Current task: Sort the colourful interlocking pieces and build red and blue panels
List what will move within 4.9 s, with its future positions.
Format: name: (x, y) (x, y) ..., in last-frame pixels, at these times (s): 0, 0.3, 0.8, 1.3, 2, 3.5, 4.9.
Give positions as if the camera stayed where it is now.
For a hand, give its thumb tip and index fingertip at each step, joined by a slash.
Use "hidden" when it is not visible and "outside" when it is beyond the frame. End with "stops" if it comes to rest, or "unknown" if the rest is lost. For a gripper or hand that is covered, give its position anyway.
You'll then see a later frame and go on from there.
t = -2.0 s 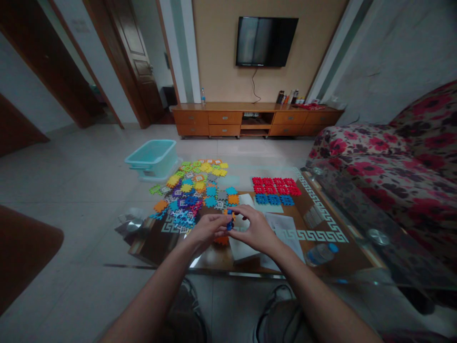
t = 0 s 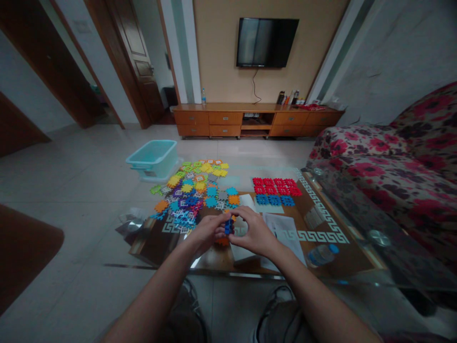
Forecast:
stack of blue interlocking pieces: (228, 227) (229, 225) (230, 224) (227, 221) (224, 214) (223, 213) (254, 192)
left hand: (232, 214)/(234, 220) (231, 214)/(234, 220) (231, 214)/(235, 220) (227, 209)/(230, 215) (222, 206)/(225, 207) (222, 205)/(225, 207) (208, 201)/(222, 205)
right hand: (232, 234)/(227, 215) (231, 233)/(228, 214) (231, 232)/(228, 215) (227, 233)/(229, 207) (223, 221)/(223, 222) (223, 220)/(223, 219) (256, 199)/(258, 201)

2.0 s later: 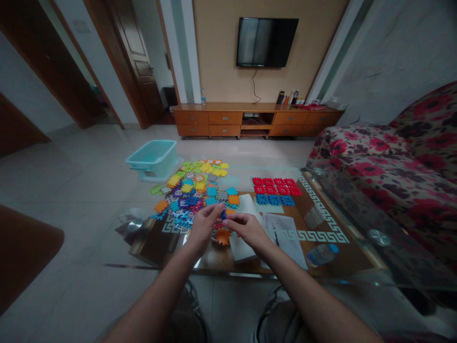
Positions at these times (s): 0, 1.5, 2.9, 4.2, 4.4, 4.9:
stack of blue interlocking pieces: (224, 214) (223, 213) (254, 192) (301, 201) stops
left hand: (222, 206)/(225, 207) (222, 205)/(225, 207) (208, 201)/(222, 205) (211, 202)/(225, 207) stops
right hand: (222, 221)/(223, 222) (223, 220)/(223, 219) (256, 199)/(258, 201) (296, 205)/(305, 210) stops

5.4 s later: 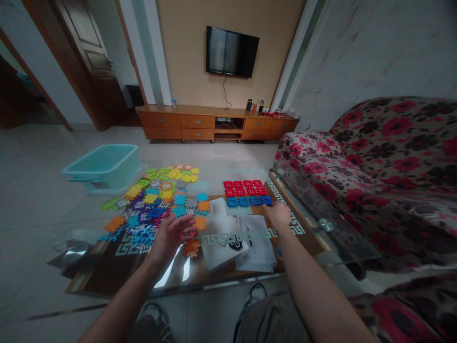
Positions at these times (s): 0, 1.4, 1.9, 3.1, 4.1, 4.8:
left hand: (177, 214)/(192, 217) (178, 215)/(192, 219) (185, 218)/(192, 221) (193, 249)/(193, 226) (161, 225)/(161, 221) (168, 223)/(165, 205)
right hand: (264, 205)/(271, 207) (264, 205)/(270, 208) (267, 212)/(273, 213) (204, 278)/(208, 270) (204, 274)/(208, 268) (204, 271)/(208, 269)

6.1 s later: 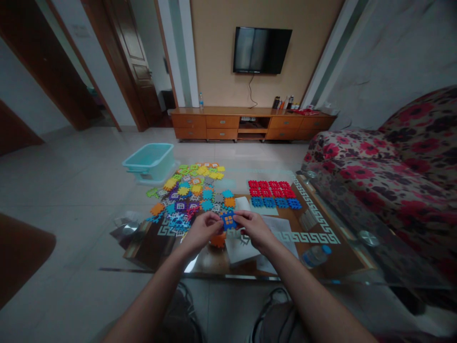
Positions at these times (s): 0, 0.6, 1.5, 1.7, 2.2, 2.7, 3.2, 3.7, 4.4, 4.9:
stack of blue interlocking pieces: (294, 204) (294, 204) (294, 204) (294, 202) (294, 202) (296, 203) (241, 197) (225, 208) (227, 210) (223, 215)
blue interlocking piece: (229, 220) (233, 220) (228, 216) (229, 219) (231, 226) (231, 227) (220, 213) (214, 213) (211, 212) (215, 218)
left hand: (226, 221)/(220, 221) (231, 226)/(229, 222) (228, 224)/(221, 221) (229, 226)/(222, 223) (231, 232)/(226, 230) (232, 233)/(226, 231) (226, 215)/(221, 211) (225, 214)/(222, 208) (219, 211)/(216, 208) (205, 208)/(219, 208)
right hand: (232, 217)/(231, 216) (238, 209)/(233, 212) unknown

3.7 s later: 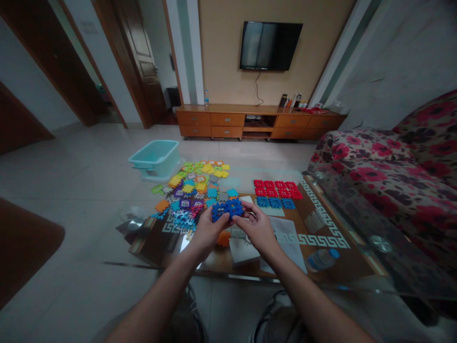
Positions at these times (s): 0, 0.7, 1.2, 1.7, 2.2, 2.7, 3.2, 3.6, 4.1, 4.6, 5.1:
stack of blue interlocking pieces: (234, 208) (236, 210) (231, 215) (230, 215) (222, 213) (222, 214) (231, 218) (231, 218) (235, 219) (241, 214) (241, 215)
blue interlocking piece: hidden (244, 209) (244, 213) (246, 214) (243, 230) (241, 240) stops
left hand: (231, 213)/(228, 207) (225, 210)/(222, 206) (210, 206)/(224, 206) (220, 210)/(220, 208) (225, 214)/(218, 209) (226, 215)/(220, 210) (229, 214)/(225, 210) (222, 211)/(231, 211) (230, 214)/(232, 211) (239, 227)/(238, 214) (240, 227)/(239, 217)
right hand: (234, 217)/(240, 204) (241, 213)/(243, 212) (241, 214)/(243, 214) (244, 211)/(246, 213) (245, 228)/(246, 224) (246, 235)/(248, 232) (236, 229)/(232, 210) (234, 228)/(231, 209) (236, 228)/(233, 210) (242, 222)/(239, 203) (241, 223)/(239, 203)

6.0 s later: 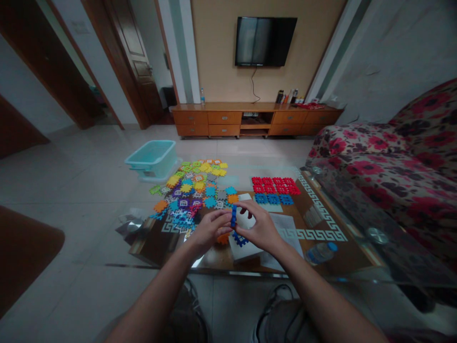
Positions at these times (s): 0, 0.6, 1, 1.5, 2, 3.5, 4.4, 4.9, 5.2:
stack of blue interlocking pieces: (233, 217) (231, 222) (229, 221) (222, 213) (222, 212) (221, 211) (228, 205) (277, 189) (302, 192)
left hand: (232, 216)/(233, 213) (233, 216)/(233, 217) (230, 215)/(231, 217) (221, 207)/(221, 209) (222, 208)/(220, 207) (222, 208)/(221, 208) (221, 206)/(223, 205) (217, 203)/(221, 204) (217, 202)/(222, 205)
right hand: (239, 224)/(233, 205) (237, 228)/(229, 209) (233, 231)/(229, 205) (223, 222)/(224, 219) (223, 220)/(223, 218) (224, 219)/(223, 218) (232, 212)/(231, 213) (281, 198)/(286, 193) (300, 200)/(308, 199)

